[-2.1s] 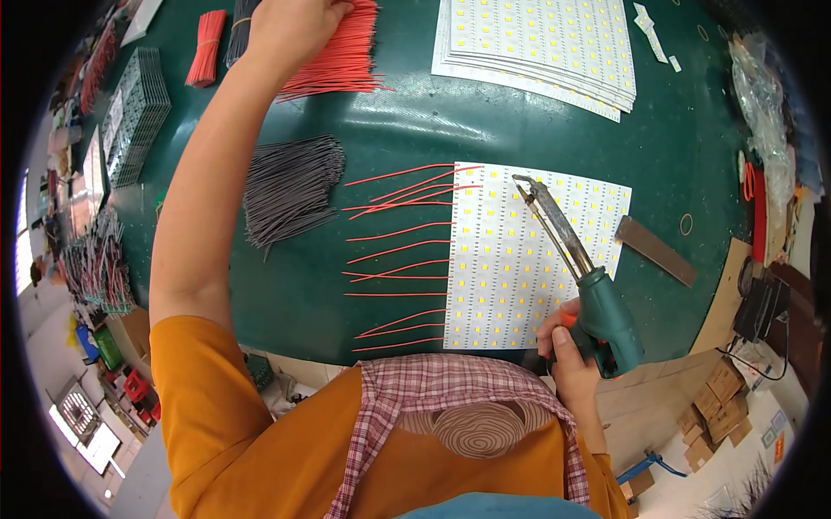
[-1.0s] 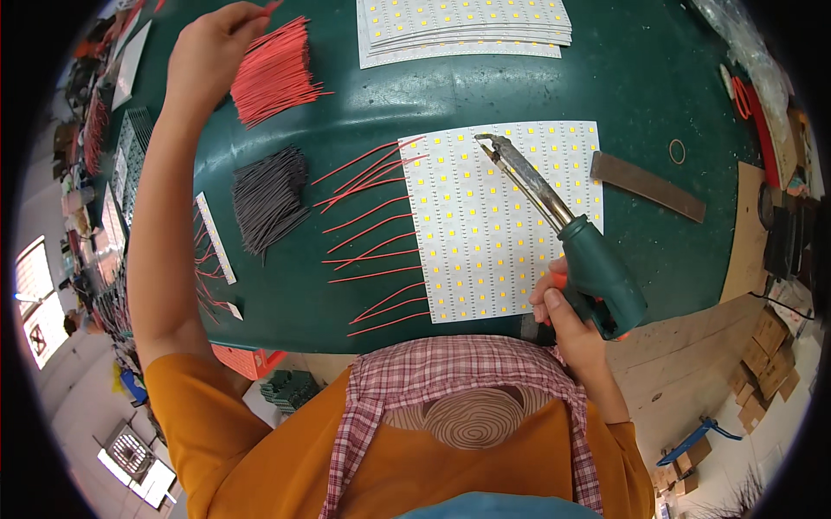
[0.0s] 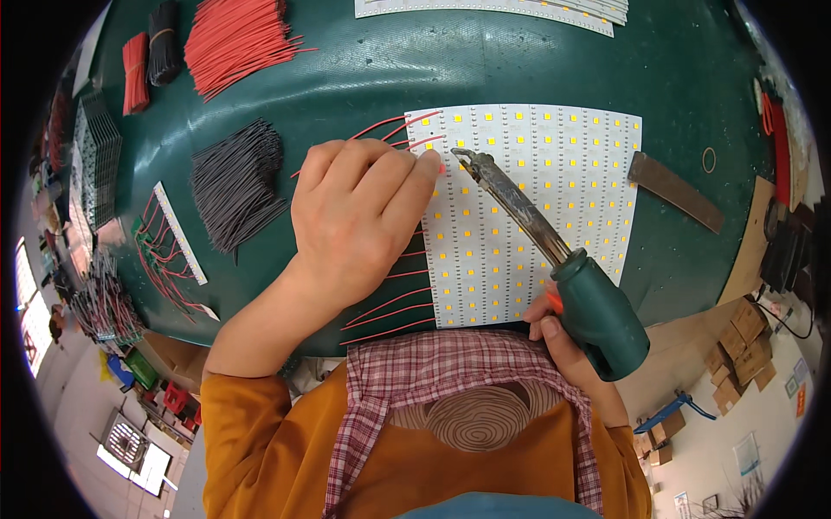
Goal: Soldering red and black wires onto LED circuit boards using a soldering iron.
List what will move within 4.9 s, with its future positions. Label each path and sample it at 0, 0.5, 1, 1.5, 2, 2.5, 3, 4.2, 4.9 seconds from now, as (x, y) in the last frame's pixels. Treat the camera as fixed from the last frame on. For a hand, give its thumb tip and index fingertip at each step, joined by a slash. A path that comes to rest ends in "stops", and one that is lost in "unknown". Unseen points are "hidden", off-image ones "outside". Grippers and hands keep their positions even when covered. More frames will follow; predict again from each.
green soldering gun: (570, 265) (569, 273) (560, 271) (570, 271) (561, 285) (553, 288) (565, 288) (564, 295) (548, 290)
small bunch of red wires: (370, 169) (373, 178) (372, 179) (372, 178) (374, 193) (376, 196) (364, 154) (373, 206) (374, 210)
left hand: (410, 184)/(425, 159) (415, 192)/(434, 162) (412, 195)/(435, 159) (411, 191)/(432, 159) (413, 212)/(433, 182) (417, 214)/(438, 183) (418, 204)/(436, 183) (419, 216)/(436, 199) (419, 222)/(443, 194)
right hand: (530, 325)/(535, 288) (530, 326)/(529, 308) (521, 328)/(521, 309) (528, 328)/(528, 311) (533, 331)/(535, 301) (534, 328)/(535, 316) (527, 333)/(533, 316) (523, 343)/(532, 319) (515, 350)/(522, 317)

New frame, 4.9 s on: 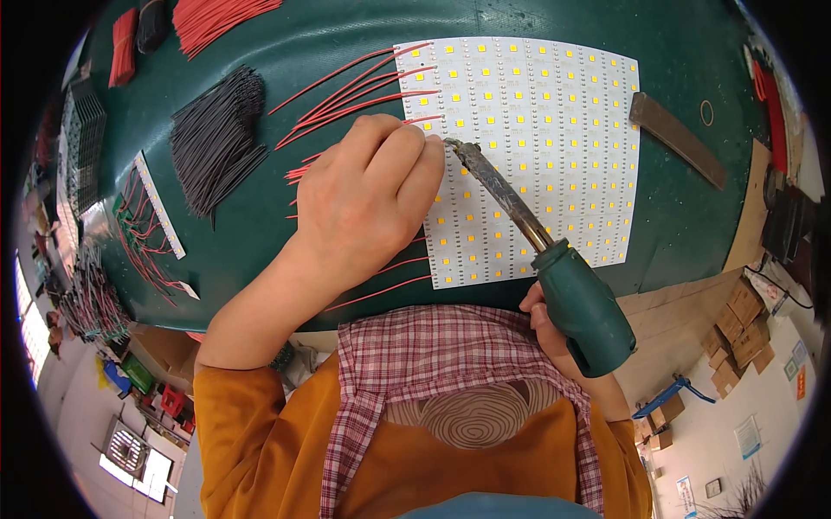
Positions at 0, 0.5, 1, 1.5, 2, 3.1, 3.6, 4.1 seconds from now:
green soldering gun: (551, 254) (564, 256) (557, 270) (547, 274) (569, 262) (548, 286) (571, 262) (635, 226)
small bunch of red wires: (361, 158) (361, 156) (366, 178) (369, 179) (367, 176) (375, 200) (384, 193) hidden
left hand: (410, 172)/(435, 137) (409, 171)/(431, 139) (411, 184)/(433, 164) (415, 187)/(436, 163) (416, 191)/(433, 163) (419, 211)/(441, 184) (423, 213)/(439, 187) (430, 197)/(438, 173)
right hand: (518, 321)/(524, 284) (527, 311)/(534, 280) (528, 317)/(534, 293) (531, 311)/(535, 298) (531, 316)/(542, 284) (527, 322)/(533, 310) (539, 311)/(541, 285) (600, 279)/(601, 246)

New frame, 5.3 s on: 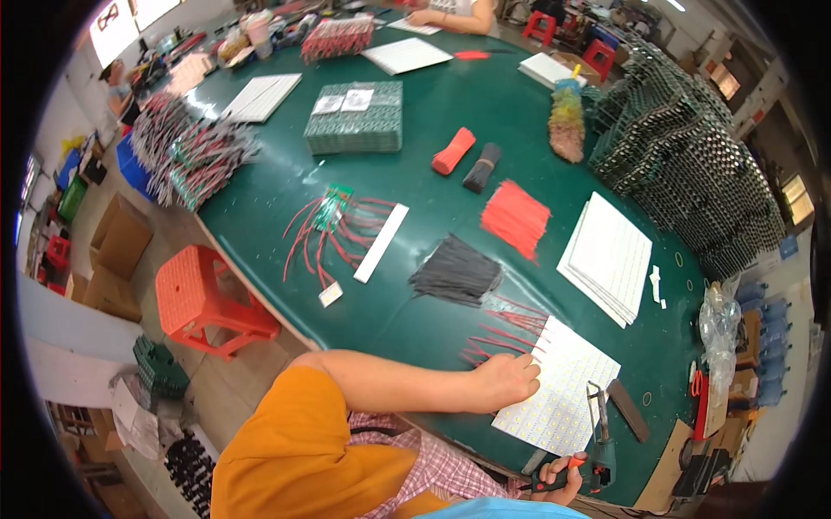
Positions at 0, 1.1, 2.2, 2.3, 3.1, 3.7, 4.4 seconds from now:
green soldering gun: (604, 444) (597, 443) (605, 415) (599, 419) (518, 485) (521, 491) (514, 494)
small bunch of red wires: hidden hidden (518, 359) (518, 371) (491, 376) (486, 376) (486, 385)
left hand: (515, 392)/(518, 387) (510, 391)/(515, 384) (498, 348)/(522, 348) (501, 365)/(524, 364) (495, 391)/(515, 390) (494, 393)/(514, 389) (492, 402)/(512, 399)
right hand: (580, 468)/(581, 455) (574, 468)/(575, 455) (577, 449)/(571, 428) (571, 456)/(565, 435) (483, 501)/(495, 490) (485, 504)/(493, 493) (490, 503)/(494, 498)

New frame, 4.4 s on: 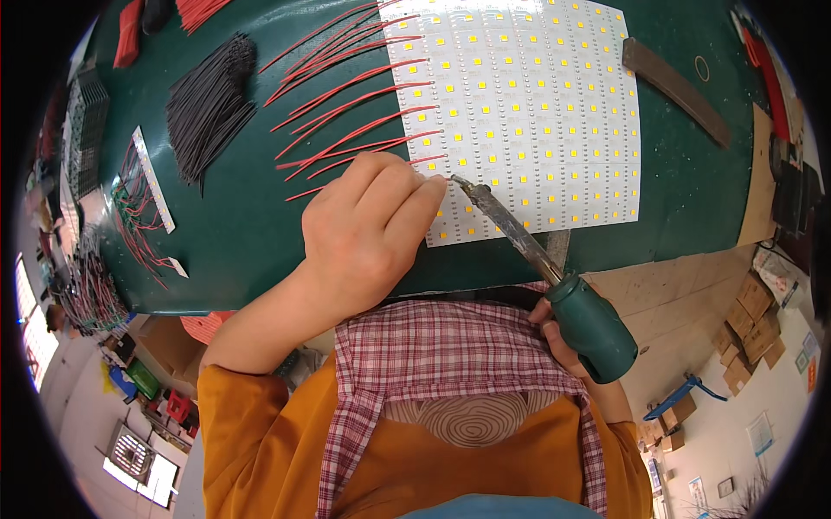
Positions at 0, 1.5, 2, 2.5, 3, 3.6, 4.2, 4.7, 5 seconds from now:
green soldering gun: (564, 285) (596, 250) (597, 233) (592, 198) (594, 196) (589, 191) (585, 203) (588, 220) (581, 220)
small bunch of red wires: hidden hidden outside outside outside outside outside outside (160, 17)
left hand: (415, 200)/(436, 179) (432, 207)/(444, 180) outside outside outside outside outside outside (187, 27)/(192, 27)
right hand: (534, 316)/(538, 302) (560, 298)/(566, 270) (563, 277)/(571, 251) (556, 255)/(555, 256) (554, 252)/(551, 253) (552, 252)/(551, 248) (558, 256)/(566, 239) (557, 267)/(568, 241) (551, 273)/(555, 249)

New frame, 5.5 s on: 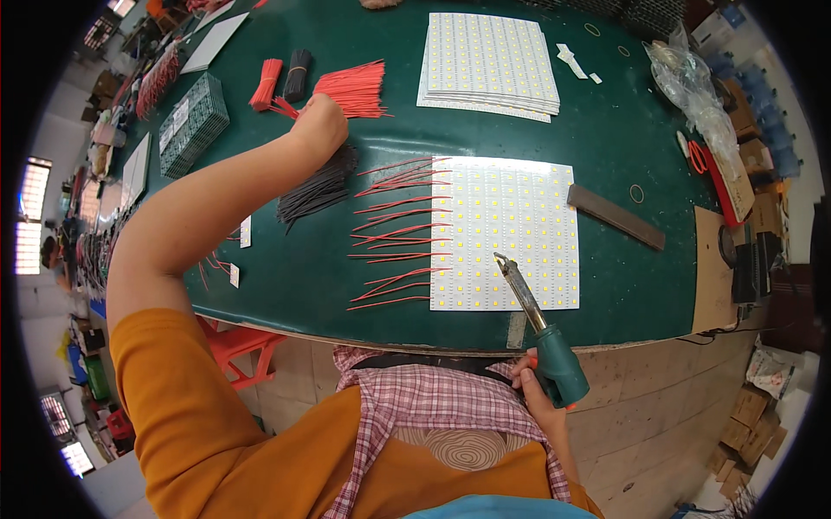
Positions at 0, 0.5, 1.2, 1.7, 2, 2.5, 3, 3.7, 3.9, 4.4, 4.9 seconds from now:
green soldering gun: (547, 332) (546, 327) (510, 292) (559, 305) (537, 353) (536, 376) (530, 380) (531, 377) (538, 389) (525, 389) (545, 383)
small bunch of red wires: (297, 113) (401, 257) (437, 346) (374, 227) (393, 270) (396, 285) (395, 290) (383, 280) (387, 291) (395, 303) (393, 302)
left hand: (313, 138)/(311, 135) (413, 234)/(416, 235) (460, 330)/(459, 344) (366, 239)/(383, 221) (424, 299)/(435, 281) (426, 306)/(443, 286) (428, 307)/(445, 288) (421, 302)/(439, 285) (414, 312)/(432, 294) (424, 319)/(443, 298) (426, 317)/(442, 296)
right hand: (518, 372)/(523, 353) (516, 369)/(522, 346) (484, 358)/(489, 332) (531, 356)/(529, 331) (509, 391)/(506, 366) (508, 409)/(506, 389) (509, 404)/(509, 400) (501, 412)/(499, 398) (506, 415)/(509, 397) (512, 410)/(513, 402) (514, 413)/(512, 394)

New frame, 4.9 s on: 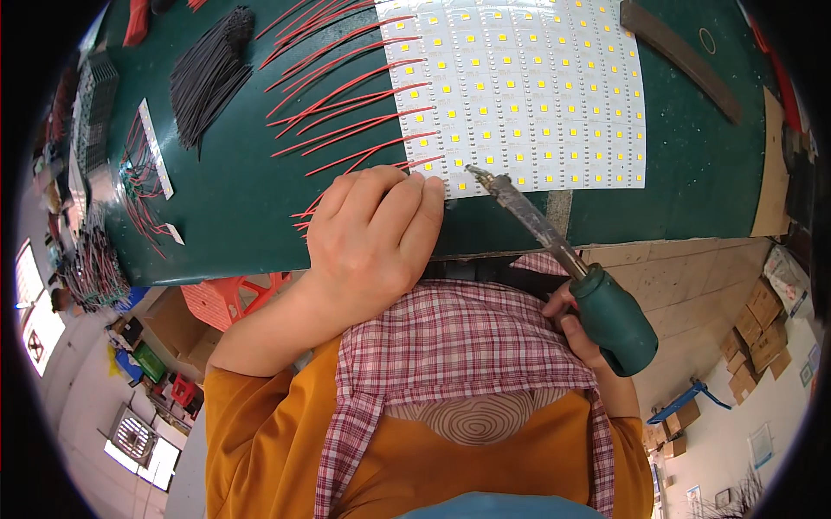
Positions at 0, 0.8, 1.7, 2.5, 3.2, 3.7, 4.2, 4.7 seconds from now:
green soldering gun: (587, 278) (678, 93) (580, 136) (585, 143) (592, 158) (571, 152) (600, 161) (581, 184)
small bunch of red wires: (366, 201) (293, 81) (356, 12) (356, 14) (359, 20) (362, 24) (374, 5) (365, 58)
left hand: (420, 210)/(438, 179) (288, 88)/(300, 60) (408, 17)/outside (409, 19)/outside (415, 23)/(427, 3) (418, 28)/(429, 7) (376, 30)/outside (421, 63)/(440, 35)
right hand: (550, 316)/(547, 291) (610, 187)/(618, 130) (555, 191)/(557, 174) (545, 215)/(555, 183) (536, 247)/(549, 194) (538, 232)/(546, 193) (557, 234)/(557, 206) (551, 246)/(557, 221)

